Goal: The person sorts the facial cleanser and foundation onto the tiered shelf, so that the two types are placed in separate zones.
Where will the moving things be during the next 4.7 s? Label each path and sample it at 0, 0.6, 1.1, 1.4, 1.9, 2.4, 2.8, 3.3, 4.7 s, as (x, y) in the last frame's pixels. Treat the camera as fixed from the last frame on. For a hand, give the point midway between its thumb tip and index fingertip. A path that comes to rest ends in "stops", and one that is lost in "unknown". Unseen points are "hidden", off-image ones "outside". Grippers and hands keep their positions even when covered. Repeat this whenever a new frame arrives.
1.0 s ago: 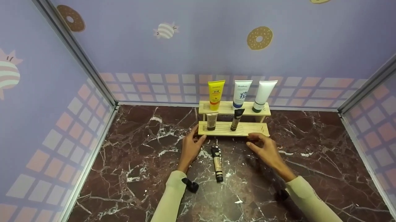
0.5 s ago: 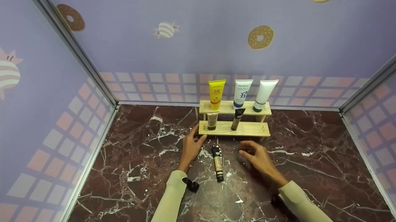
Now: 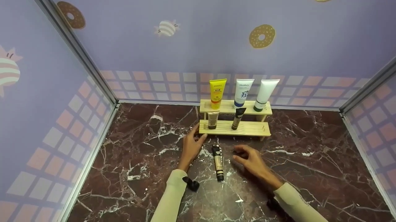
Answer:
black and beige foundation tube: (218, 163) (218, 163) (218, 163) (218, 163) (218, 163) (217, 163) (215, 164) (213, 163) (239, 155)
right hand: (231, 150) (225, 153) (221, 154) (219, 154) (217, 153) (215, 153) (213, 154) (209, 156) (238, 147)

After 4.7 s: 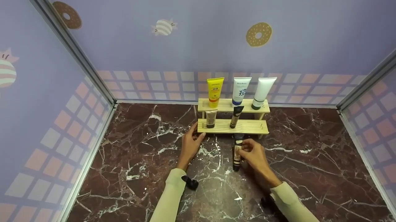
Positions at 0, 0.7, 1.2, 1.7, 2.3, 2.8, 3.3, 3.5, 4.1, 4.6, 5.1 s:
black and beige foundation tube: (238, 153) (248, 150) (254, 147) (256, 144) (260, 140) (263, 135) (263, 127) (261, 124) (259, 120) stops
right hand: (237, 145) (248, 143) (254, 141) (256, 139) (260, 136) (263, 132) (261, 124) (260, 122) (259, 117) stops

